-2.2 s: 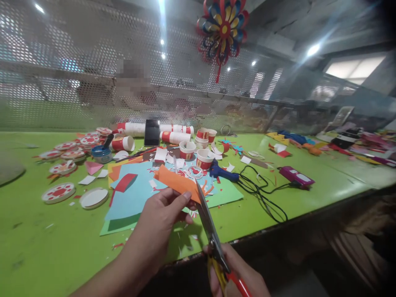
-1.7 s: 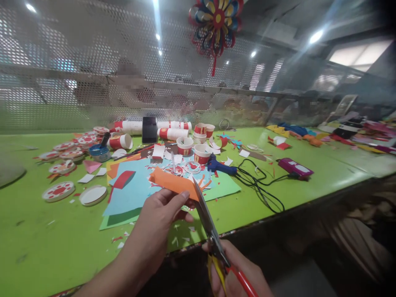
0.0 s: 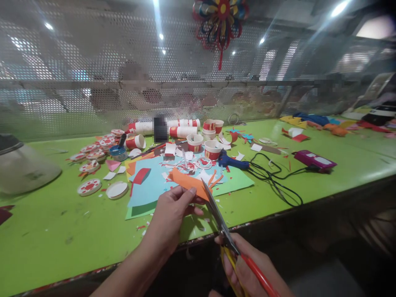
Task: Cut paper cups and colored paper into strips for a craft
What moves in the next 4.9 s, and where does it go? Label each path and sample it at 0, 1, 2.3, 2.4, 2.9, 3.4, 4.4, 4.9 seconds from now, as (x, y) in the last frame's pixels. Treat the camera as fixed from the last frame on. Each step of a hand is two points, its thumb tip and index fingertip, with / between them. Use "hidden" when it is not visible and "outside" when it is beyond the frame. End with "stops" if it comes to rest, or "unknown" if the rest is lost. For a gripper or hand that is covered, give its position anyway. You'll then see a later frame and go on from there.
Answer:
orange paper strip: (190, 183) (191, 184) (191, 187) (191, 186) (194, 186) (196, 186) stops
left hand: (200, 188)/(201, 196) (200, 188)/(201, 197) (198, 190)/(197, 203) (199, 190)/(198, 203) (203, 191)/(200, 202) (205, 191)/(201, 203) (204, 191)/(203, 202) (206, 193)/(206, 204)
right hand: (226, 247)/(213, 246) (225, 251)/(215, 246) (230, 254)/(217, 251) (228, 252)/(217, 250) (231, 253)/(216, 247) (233, 254)/(219, 249) (229, 247)/(218, 253) (237, 253)/(219, 252)

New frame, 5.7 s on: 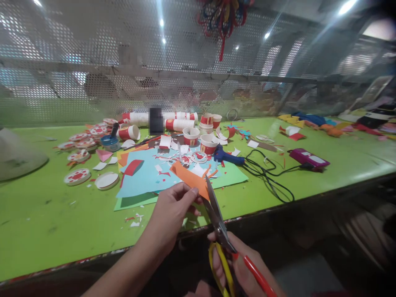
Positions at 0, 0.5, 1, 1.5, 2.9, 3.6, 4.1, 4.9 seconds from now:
right hand: (223, 239)/(206, 241) (232, 251)/(208, 242) (222, 246)/(206, 242) (228, 249)/(208, 243) (218, 248)/(207, 246) (217, 259)/(207, 247) (229, 251)/(208, 245) (217, 244)/(205, 246)

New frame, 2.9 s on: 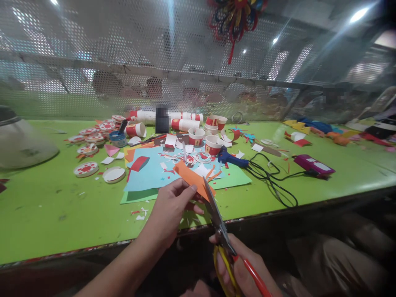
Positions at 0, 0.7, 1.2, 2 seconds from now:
right hand: (220, 246)/(208, 244) (221, 255)/(209, 245) (233, 248)/(211, 242) (220, 242)/(207, 244)

